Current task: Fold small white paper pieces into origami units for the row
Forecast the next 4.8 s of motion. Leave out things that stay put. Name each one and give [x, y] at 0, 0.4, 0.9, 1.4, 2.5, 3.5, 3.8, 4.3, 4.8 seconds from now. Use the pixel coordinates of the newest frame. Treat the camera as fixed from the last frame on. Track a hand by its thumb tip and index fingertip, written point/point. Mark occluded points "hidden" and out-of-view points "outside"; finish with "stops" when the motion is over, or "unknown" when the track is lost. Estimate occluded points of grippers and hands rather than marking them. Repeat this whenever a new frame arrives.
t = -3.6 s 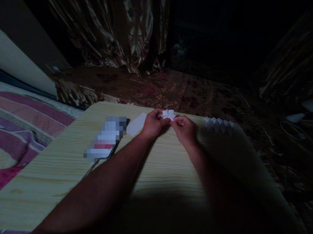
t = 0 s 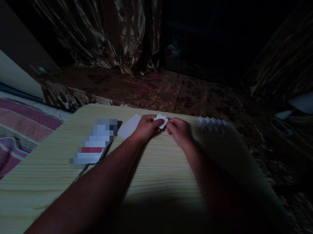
left hand: [165, 121]/[163, 126] [165, 121]/[163, 126] [164, 121]/[162, 125] [164, 120]/[162, 126] [166, 124]/[164, 126] [167, 124]/[166, 122] [166, 122]/[165, 121] [167, 124]/[168, 122] [168, 125]/[169, 124]

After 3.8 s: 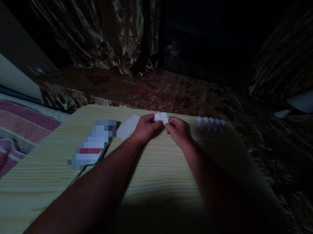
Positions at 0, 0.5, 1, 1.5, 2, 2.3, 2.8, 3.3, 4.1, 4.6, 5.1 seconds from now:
left hand: [164, 122]/[164, 121] [166, 124]/[167, 122] [166, 125]/[167, 124] [167, 125]/[167, 126] [166, 125]/[167, 125] [167, 125]/[166, 127] [166, 125]/[166, 127] [167, 126]/[167, 127] [167, 127]/[168, 127] [167, 127]/[168, 126] [165, 124]/[166, 122]
right hand: [166, 125]/[168, 126] [166, 124]/[168, 125] [167, 122]/[168, 123] [166, 123]/[167, 124] [166, 123]/[166, 124] [166, 123]/[166, 124] [165, 123]/[163, 122] [165, 124]/[163, 121] [166, 123]/[163, 122] [166, 123]/[163, 123] [165, 125]/[166, 125]

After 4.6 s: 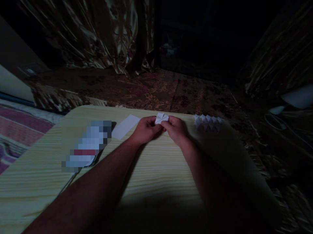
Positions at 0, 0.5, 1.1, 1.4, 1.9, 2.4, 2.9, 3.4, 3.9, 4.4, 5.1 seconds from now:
small white folded paper piece: [162, 118] [158, 116] [157, 117] [158, 116] [157, 116] [160, 117] [159, 120] [159, 120] [159, 118] [161, 124] [161, 127]
left hand: [163, 126]/[164, 125] [161, 123]/[162, 121] [160, 121]/[159, 121] [159, 121]/[157, 124] [160, 121]/[159, 120] [161, 121]/[160, 120] [160, 120]/[158, 121] [161, 120]/[158, 121] [153, 113]/[159, 120] [160, 121]/[159, 116] [161, 125]/[162, 117]

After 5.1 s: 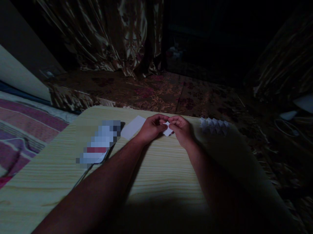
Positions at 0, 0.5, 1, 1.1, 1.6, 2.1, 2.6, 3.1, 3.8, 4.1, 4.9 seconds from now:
small white folded paper piece: [168, 129] [168, 129] [166, 120] [166, 121] [167, 124] [167, 124] [167, 125] [167, 126] [167, 126] [166, 124] [165, 121]

